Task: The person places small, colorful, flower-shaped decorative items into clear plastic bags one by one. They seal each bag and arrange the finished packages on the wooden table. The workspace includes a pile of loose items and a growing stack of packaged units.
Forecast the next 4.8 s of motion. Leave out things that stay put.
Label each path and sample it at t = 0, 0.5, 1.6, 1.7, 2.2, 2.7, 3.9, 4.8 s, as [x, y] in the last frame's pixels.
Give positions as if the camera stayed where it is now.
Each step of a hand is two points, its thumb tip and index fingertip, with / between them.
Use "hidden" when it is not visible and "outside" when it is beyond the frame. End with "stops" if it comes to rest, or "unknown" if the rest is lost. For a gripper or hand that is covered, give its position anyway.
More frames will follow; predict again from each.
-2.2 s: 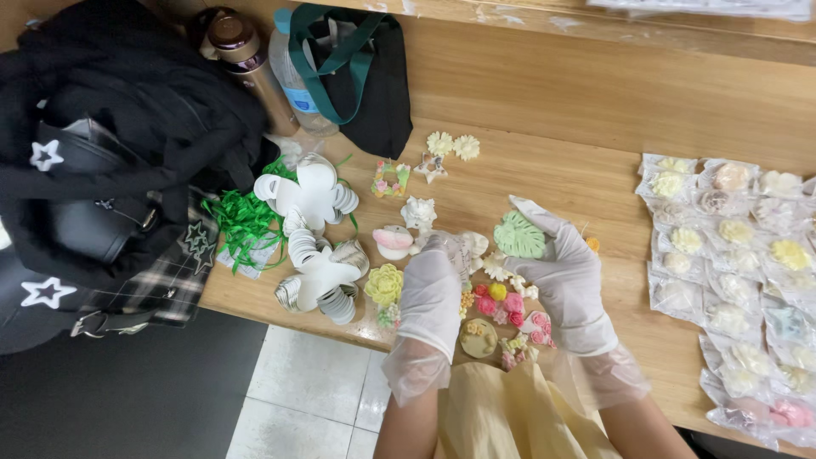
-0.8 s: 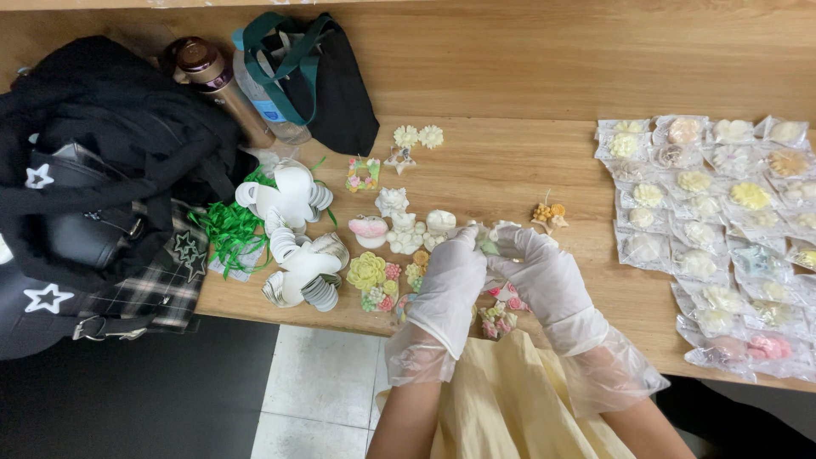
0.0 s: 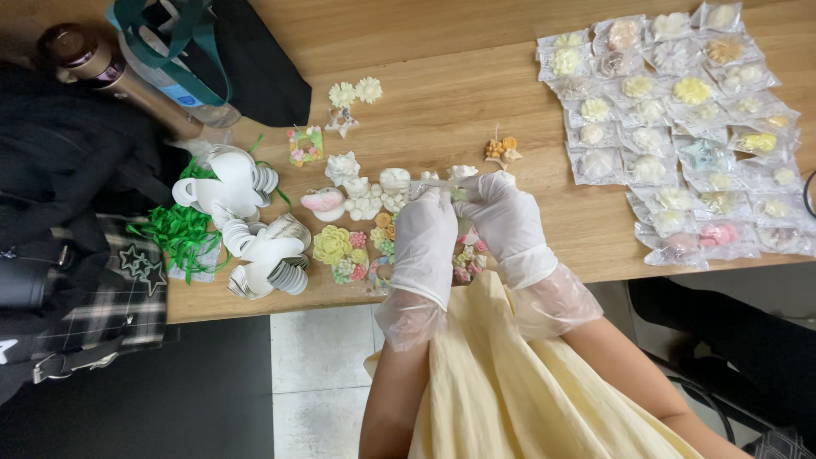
green leaf-shaped ornament: [459, 195] [465, 202] [469, 214] [468, 211] [478, 221] [488, 230] [500, 220] [513, 235]
clear printed plastic bag: [451, 193] [463, 198] [470, 211] [470, 209] [464, 194] [493, 210] [505, 212] [518, 228]
left hand: [447, 193]/[444, 199] [448, 181]/[447, 202] [459, 193]/[453, 189] [455, 190]/[450, 182] [450, 178]/[424, 155] [472, 189]/[467, 188] [506, 207]/[500, 194] [512, 219]/[514, 213]
right hand: [458, 208]/[466, 191] [479, 188]/[491, 160] [478, 206]/[485, 212] [483, 202]/[489, 210] [471, 213]/[468, 201] [503, 199]/[497, 191] [508, 219]/[504, 193] [543, 223]/[540, 216]

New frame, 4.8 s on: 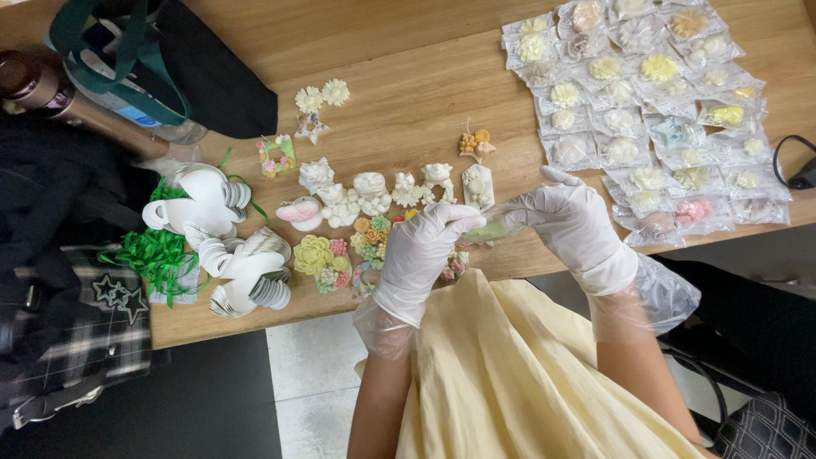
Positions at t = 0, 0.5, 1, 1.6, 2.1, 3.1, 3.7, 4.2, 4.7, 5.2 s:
green leaf-shaped ornament: [483, 231] [486, 227] [483, 227] [549, 233] [582, 201] [560, 194] stops
clear printed plastic bag: [487, 223] [490, 221] [489, 219] [548, 221] [586, 194] [559, 197] stops
left hand: [476, 219]/[477, 212] [474, 220]/[475, 216] [471, 211]/[469, 202] [506, 197]/[509, 199] [479, 228]/[481, 222] [443, 251]/[446, 245] [346, 271]/[323, 253] [208, 179]/[146, 139] [300, 34]/outside outside
right hand: [510, 217]/[506, 210] [509, 215]/[505, 208] [513, 203]/[529, 169] [559, 226]/[543, 216] [594, 197]/[592, 196] [584, 232]/[575, 211] [501, 205]/[482, 194] outside outside outside

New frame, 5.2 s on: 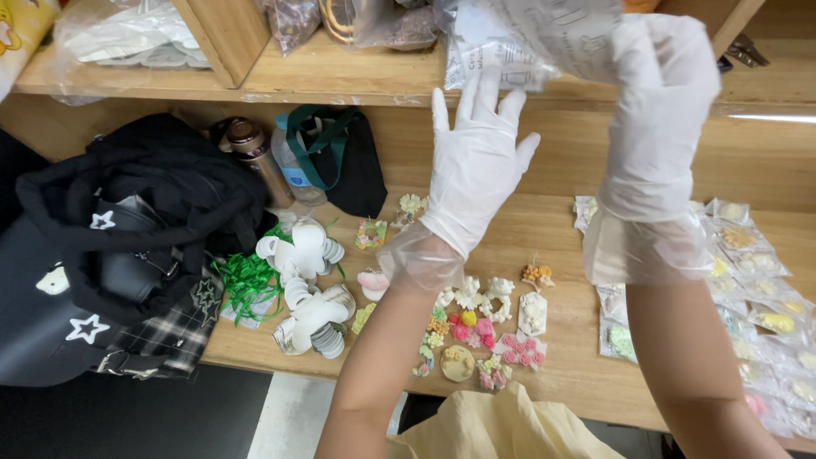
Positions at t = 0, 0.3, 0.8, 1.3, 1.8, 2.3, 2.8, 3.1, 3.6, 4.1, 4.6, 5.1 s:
clear printed plastic bag: [561, 28] [618, 143] [528, 275] [531, 333] [526, 335] [516, 309] [535, 308] [535, 309] [515, 325] [513, 323] [512, 318] [527, 324]
left hand: [531, 135]/[516, 88] [516, 200]/[492, 157] [539, 292]/[536, 282] [539, 337]/[544, 311] [510, 342]/[502, 302] [490, 300]/[487, 297] [527, 328]/[522, 331] [538, 334]/[529, 330] [520, 334]/[515, 325] [526, 340]/[514, 323] [509, 328]/[497, 310] [537, 339]/[533, 320]
right hand: [629, 32]/[622, 40] [685, 147]/[663, 164] [559, 304]/[544, 298] [515, 313]/[515, 286] [536, 309]/[535, 303] [551, 295]/[556, 283] [533, 311]/[532, 305] [536, 317]/[533, 300] [514, 337]/[518, 307] [507, 336]/[507, 312] [517, 324]/[522, 322] [521, 331]/[520, 313]

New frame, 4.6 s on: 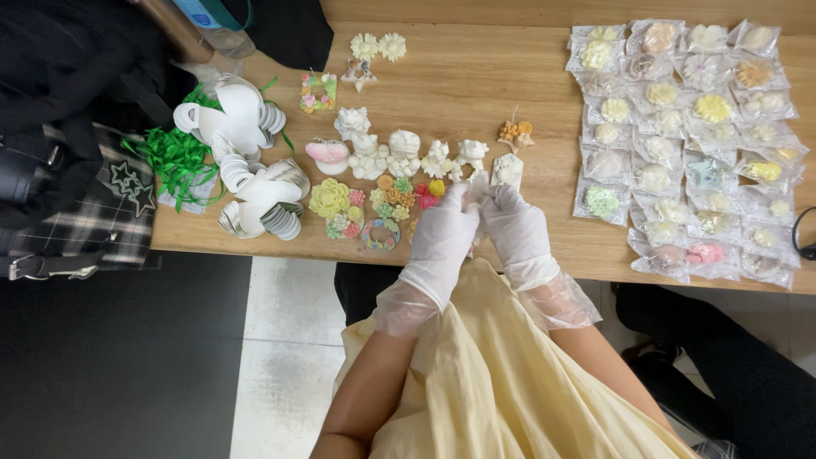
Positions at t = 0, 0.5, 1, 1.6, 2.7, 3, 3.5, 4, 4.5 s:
clear printed plastic bag: [479, 194] [496, 200] [510, 211] [470, 200] [365, 149] [361, 151] [377, 142] [459, 191] [491, 208]
cream daisy-shaped ornament: [391, 47] [391, 47] [391, 47] [391, 47] [391, 47] [381, 38] [422, 94] [482, 178] [487, 211]
left hand: [475, 205]/[463, 183] [506, 219]/[504, 195] [483, 197]/[451, 164] [445, 197]/[422, 171] [395, 172]/[336, 106] [395, 173]/[329, 114] [418, 172]/[352, 85] [463, 239]/[445, 143] [479, 248]/[480, 162]
right hand: [485, 198]/[490, 196] [489, 205]/[490, 184] [505, 199]/[492, 181] [475, 195]/[469, 187] [391, 55]/[403, 27] [373, 61]/[373, 17] [420, 109]/[406, 76] [475, 197]/[470, 150] [501, 219]/[495, 195]

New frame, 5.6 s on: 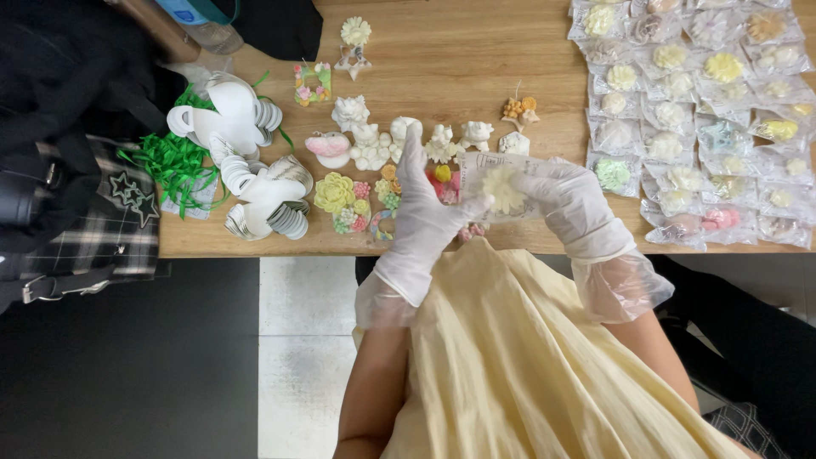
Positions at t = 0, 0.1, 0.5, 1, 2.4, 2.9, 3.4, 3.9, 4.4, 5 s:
clear printed plastic bag: [507, 187] [505, 188] [504, 192] [472, 157] [490, 185] [496, 195] [519, 187] [618, 205] [614, 214] [612, 198]
cream daisy-shaped ornament: [502, 189] [498, 192] [487, 196] [456, 172] [482, 197] [496, 204] [517, 204] [613, 220] [611, 225] [609, 204]
left hand: [492, 204]/[424, 131] [482, 192]/[445, 149] [490, 189]/[481, 176] [464, 165]/[463, 156] [496, 187]/[479, 140] [478, 166]/[477, 164] [486, 145]/[482, 149] [487, 157]/[488, 155] [593, 202]/[587, 192] [604, 170]/[599, 174]
right hand: [520, 182]/[513, 176] [515, 181]/[514, 178] [513, 190]/[501, 176] [579, 138]/[526, 122] [506, 184]/[508, 174] [517, 166]/[518, 159] [571, 145]/[553, 115] [628, 211]/[619, 203] [624, 215]/[614, 210] [619, 192]/[616, 191]

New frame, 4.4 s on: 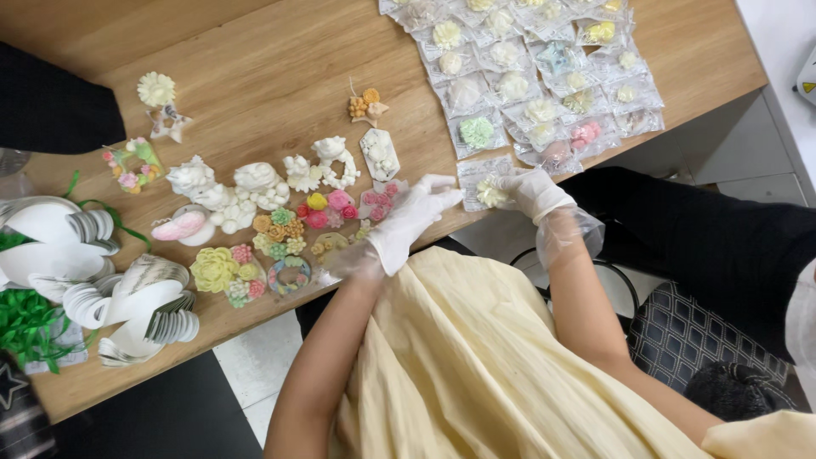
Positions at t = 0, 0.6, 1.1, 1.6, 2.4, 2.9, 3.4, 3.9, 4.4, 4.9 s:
clear printed plastic bag: [487, 184] [480, 165] [483, 163] [489, 153] [454, 179] stops
cream daisy-shaped ornament: [491, 191] [483, 170] [481, 165] [491, 153] [458, 175] stops
left hand: [454, 192]/[449, 180] [464, 142]/[462, 147] [472, 142]/[452, 153] [465, 141]/[445, 136] [155, 234]/[144, 227] [107, 330]/[72, 324] [89, 315]/[44, 313] [67, 217]/[24, 209] outside unknown
right hand: [497, 178]/[489, 176] [485, 158]/[483, 157] [504, 176]/[503, 170] [503, 164]/[489, 159] [448, 195]/[439, 191] [388, 185]/[375, 184] [359, 195]/[347, 196] [351, 195]/[338, 196] [258, 151]/[229, 113] unknown

